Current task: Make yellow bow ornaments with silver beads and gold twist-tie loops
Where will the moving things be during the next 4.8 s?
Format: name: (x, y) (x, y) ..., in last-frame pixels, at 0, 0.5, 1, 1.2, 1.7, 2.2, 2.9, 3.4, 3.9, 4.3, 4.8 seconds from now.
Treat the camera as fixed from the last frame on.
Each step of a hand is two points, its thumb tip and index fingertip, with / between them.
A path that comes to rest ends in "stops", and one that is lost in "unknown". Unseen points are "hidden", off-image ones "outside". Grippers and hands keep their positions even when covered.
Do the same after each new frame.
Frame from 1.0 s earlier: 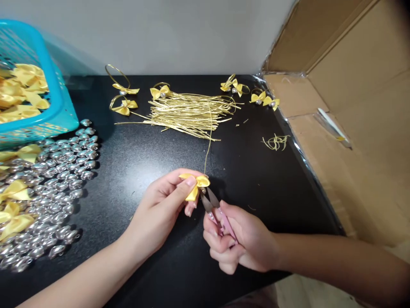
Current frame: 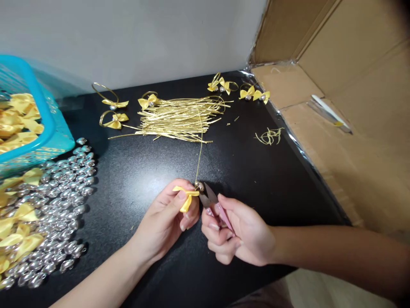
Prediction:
yellow ribbon bow: (187, 196) (193, 205) (177, 196) (169, 185) (167, 183) (169, 189) (164, 195) (172, 194) (180, 201) (185, 197) (196, 196)
pink thread snips: (216, 209) (217, 210) (232, 164) (229, 158) (224, 161) (228, 163) stops
silver bead: (199, 186) (201, 190) (227, 233) (227, 233) (227, 233) (219, 204) (215, 201) stops
long gold twist tie: (201, 150) (202, 154) (199, 160) (198, 159) (197, 158) (196, 158) (200, 155) (209, 181) (206, 154) stops
left hand: (190, 190)/(193, 196) (194, 196)/(198, 208) (183, 189)/(182, 196) (176, 182)/(174, 186) (173, 185)/(173, 182) (173, 188)/(178, 185) (163, 190)/(173, 191) (170, 191)/(180, 187) (181, 202)/(190, 191) (188, 205)/(191, 193) (184, 210)/(182, 222)
right hand: (214, 193)/(219, 229) (214, 196)/(219, 227) (233, 160)/(224, 169) (224, 164)/(227, 160) (225, 186)/(220, 168) (216, 217)/(215, 210) (195, 182)/(202, 193) (189, 200)/(185, 177) (186, 197)/(186, 202) (189, 195)/(191, 203) (196, 191)/(187, 194)

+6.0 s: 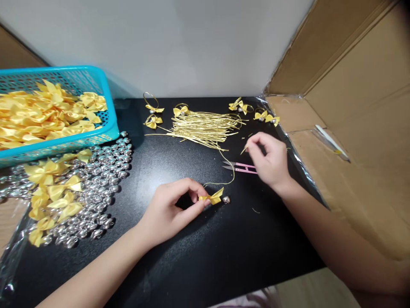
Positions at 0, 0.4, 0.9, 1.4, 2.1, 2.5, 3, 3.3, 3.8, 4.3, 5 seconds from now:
yellow ribbon bow: (213, 198) (189, 169) (183, 165) (179, 169) stops
silver bead: (226, 200) (226, 200) (226, 200) (226, 200) (226, 200) (226, 200) (226, 200) (226, 200) (226, 200) (212, 202) (223, 196)
long gold twist tie: (233, 174) (233, 174) (233, 174) (232, 160) hidden (180, 287) (205, 224) (205, 224) (228, 224) (207, 203) (207, 197)
short gold twist-tie piece: (243, 150) (248, 138) hidden hidden hidden hidden hidden hidden hidden hidden hidden
left hand: (208, 202)/(205, 202) (189, 171)/(184, 171) (179, 171)/(176, 174) (183, 170)/(180, 166) unknown
right hand: (250, 143)/(248, 153) (251, 139)/(249, 141) (217, 126)/(221, 128) (223, 109)/(223, 115) unknown

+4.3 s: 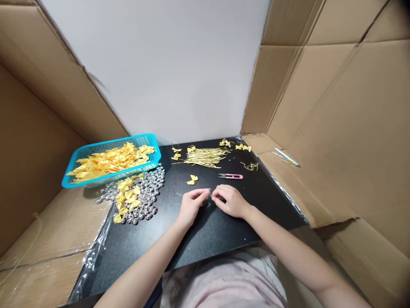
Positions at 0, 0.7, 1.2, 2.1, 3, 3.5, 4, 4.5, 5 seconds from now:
left hand: (210, 192)/(212, 193) (213, 196)/(213, 190) (214, 197)/(215, 195) (211, 192)/(210, 193) (216, 199)/(207, 196) (213, 195)/(211, 196) (211, 194)/(211, 189) (214, 196)/(214, 192) (214, 197)/(214, 192)
right hand: (213, 199)/(215, 202) (216, 193)/(218, 189) (214, 201)/(215, 198) stops

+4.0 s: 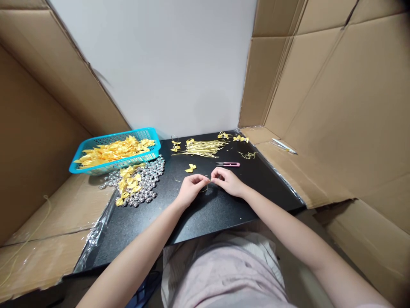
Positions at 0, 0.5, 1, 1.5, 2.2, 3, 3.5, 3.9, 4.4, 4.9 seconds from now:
left hand: (208, 179)/(209, 176) (211, 181)/(211, 179) (211, 182)/(212, 179) (210, 180)/(211, 178) (210, 180)/(211, 180) (212, 181)/(211, 185) (211, 182)/(211, 186) (212, 187)/(211, 191) (213, 185)/(212, 186) (212, 183)/(211, 186)

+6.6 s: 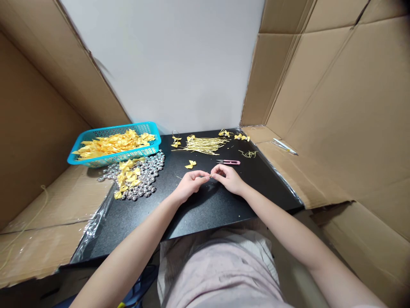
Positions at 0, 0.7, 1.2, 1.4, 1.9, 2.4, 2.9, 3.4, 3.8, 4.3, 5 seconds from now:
right hand: (211, 175)/(212, 177) (212, 177)/(212, 169) (209, 177)/(207, 178) (209, 176)/(207, 177) (210, 174)/(210, 178) (213, 172)/(213, 176) (212, 173)/(213, 171) (211, 175)/(214, 171) (214, 170)/(219, 168) (213, 173)/(213, 170) (223, 163)/(222, 160)

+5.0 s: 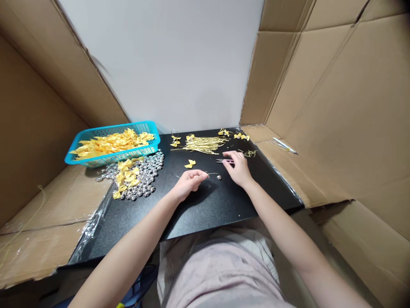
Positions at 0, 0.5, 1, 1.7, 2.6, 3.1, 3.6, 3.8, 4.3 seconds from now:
pink thread snips: (227, 161) (226, 161) (221, 176) (206, 180) stops
left hand: (206, 174)/(208, 175) (204, 171)/(206, 170) (200, 167)/(203, 166) (202, 168)/(204, 168) (202, 169)/(204, 170) stops
right hand: (223, 162)/(221, 159) (225, 159)/(228, 162) (223, 169)/(218, 182) (210, 173)/(208, 187) stops

